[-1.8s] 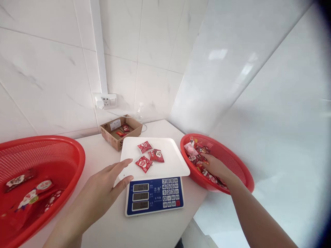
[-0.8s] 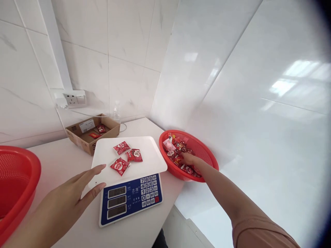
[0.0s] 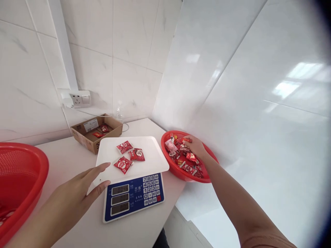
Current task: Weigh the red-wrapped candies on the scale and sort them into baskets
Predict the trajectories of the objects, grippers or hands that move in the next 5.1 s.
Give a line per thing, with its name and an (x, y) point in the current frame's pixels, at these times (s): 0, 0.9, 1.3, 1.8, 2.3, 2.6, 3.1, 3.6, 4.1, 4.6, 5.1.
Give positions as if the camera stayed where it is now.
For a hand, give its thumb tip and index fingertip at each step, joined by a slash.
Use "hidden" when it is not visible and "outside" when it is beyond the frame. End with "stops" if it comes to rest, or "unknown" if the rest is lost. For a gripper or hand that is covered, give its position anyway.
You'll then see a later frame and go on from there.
bunch of bright red candy packets: (189, 149) (163, 154) (167, 174) (133, 193) (98, 174) (86, 173) (83, 172) (69, 165) (69, 170) (69, 171) (72, 172)
small red and yellow candy: hidden hidden hidden hidden hidden hidden (153, 155) (175, 153) (174, 163) hidden hidden
left hand: (106, 179)/(107, 164) (102, 181)/(105, 164) (120, 186)/(122, 170) (138, 199)/(140, 168) (101, 163)/(105, 157) (88, 161)/(93, 155) (86, 164)/(91, 156) (70, 164)/(70, 146) (73, 165)/(73, 155) (70, 164)/(73, 159) (73, 164)/(76, 159)
right hand: (184, 141)/(182, 139) (157, 145)/(156, 142) (168, 162)/(169, 158) (141, 186)/(133, 181) (149, 160)/(149, 151) (146, 165)/(142, 161) (154, 158)/(152, 152) (170, 156)/(175, 151) (173, 154)/(173, 155) (148, 159)/(138, 154) (136, 154)/(125, 151)

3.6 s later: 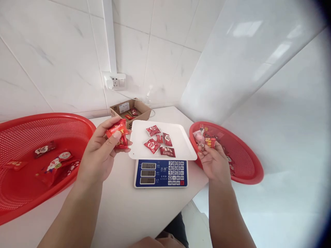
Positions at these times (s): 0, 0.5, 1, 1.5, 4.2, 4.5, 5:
red candy packet with white print: (152, 145) (152, 145) (152, 145) (152, 145) (152, 145) (152, 145) (146, 137)
small red and yellow candy: (210, 143) (206, 152) hidden hidden hidden hidden hidden
left hand: (121, 131)/(118, 118) (124, 132)/(121, 126) (122, 131)/(121, 129) (123, 132)/(123, 130) (112, 169)/(113, 153) (150, 159)/(152, 139) (145, 141)/(146, 138)
right hand: (204, 145)/(209, 140) (208, 143)/(206, 144) (176, 144)/(167, 138) (164, 138)/(154, 133) (209, 153)/(204, 150) stops

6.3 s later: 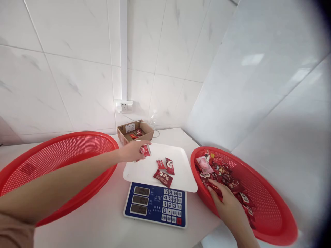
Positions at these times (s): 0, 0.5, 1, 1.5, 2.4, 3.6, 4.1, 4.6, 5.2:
red candy packet with white print: (145, 150) (95, 154) (105, 169) stops
dark red candy packet with white logo: (170, 166) (170, 166) (170, 166) (170, 166) (170, 166) (151, 151) (94, 176) stops
dark red rectangular candy packet: (163, 178) (163, 178) (166, 179) (162, 181) hidden hidden (94, 162) stops
small red and white candy: (161, 165) (161, 165) (161, 165) (161, 165) (161, 165) (141, 157) (98, 174) (35, 198) (35, 198)
red candy packet with gold label: hidden hidden hidden hidden hidden hidden hidden (215, 176) (161, 154)
left hand: (143, 157)/(149, 144) (96, 157)/(102, 145) (162, 179)/(165, 174) (163, 190)/(162, 181) (103, 152)/(99, 153) (152, 151)/(152, 154) (93, 155)/(96, 149) (109, 196)/(116, 178) (126, 174)/(132, 166)
right hand: (210, 186)/(208, 181) (210, 187)/(208, 180) (211, 187)/(208, 181) (211, 187)/(208, 180) (212, 187)/(209, 180) (211, 188)/(208, 181) (211, 188)/(209, 181) (202, 175)/(206, 171) (158, 164)/(158, 144)

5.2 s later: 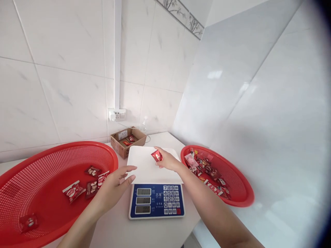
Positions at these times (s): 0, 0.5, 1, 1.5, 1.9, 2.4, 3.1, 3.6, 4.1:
red candy packet with gold label: (157, 156) (154, 156) (152, 161) stops
small red and gold candy: hidden hidden (159, 154) (161, 161) (161, 160) (161, 157) stops
left hand: (134, 174)/(136, 169) (131, 173)/(134, 169) (128, 170)/(131, 167) (129, 172)/(132, 168) (132, 175)/(135, 169) (133, 176)/(135, 170) (137, 179)/(138, 174) (138, 180)/(138, 175) (151, 189)/(150, 173)
right hand: (156, 165)/(154, 147) (160, 158)/(152, 149) (160, 158)/(157, 150) (164, 161)/(160, 157) (157, 158)/(154, 156) (164, 161)/(161, 159) (205, 175)/(202, 172) (207, 174)/(205, 168) (174, 165)/(175, 155)

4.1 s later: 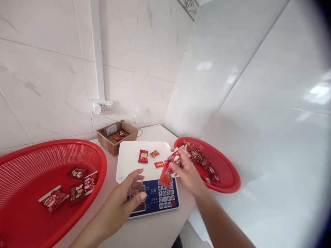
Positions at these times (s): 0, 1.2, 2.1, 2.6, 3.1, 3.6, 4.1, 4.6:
red candy packet with gold label: (143, 156) (136, 152) (137, 153) (137, 153) (137, 153) (137, 153) (135, 153) (143, 149)
red candy packet with white print: (175, 158) hidden (144, 163) (144, 163) (144, 163) (142, 162) (140, 165) (140, 165)
red packet with large black character: (166, 175) (122, 176) (133, 190) (139, 192) (140, 188) (133, 181) stops
left hand: (144, 190)/(143, 171) (125, 172)/(121, 157) (137, 192)/(138, 191) (143, 196)/(138, 201) (141, 188)/(142, 186) (133, 182)/(133, 178) stops
right hand: (169, 161)/(169, 149) (130, 166)/(132, 156) (140, 189)/(134, 181) (144, 192)/(148, 193) (150, 180)/(147, 184) (143, 170)/(141, 160) (143, 157)/(134, 153) (154, 156)/(150, 151)

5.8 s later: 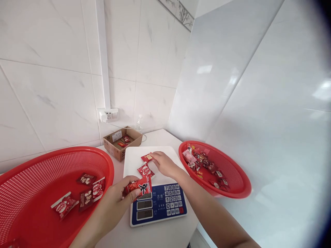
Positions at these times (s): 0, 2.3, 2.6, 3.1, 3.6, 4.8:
red packet with large black character: (140, 187) (138, 180) (138, 180) (136, 179) (132, 179) (127, 175)
small dark red candy: hidden hidden (211, 169) (193, 160) (154, 164) (154, 164)
small red and yellow candy: hidden hidden hidden hidden (161, 157) (165, 170)
left hand: (141, 187)/(144, 189) (134, 181)/(134, 175) (134, 180)/(133, 175) (134, 176)/(130, 171) (130, 175)/(128, 169) (125, 172)/(122, 164)

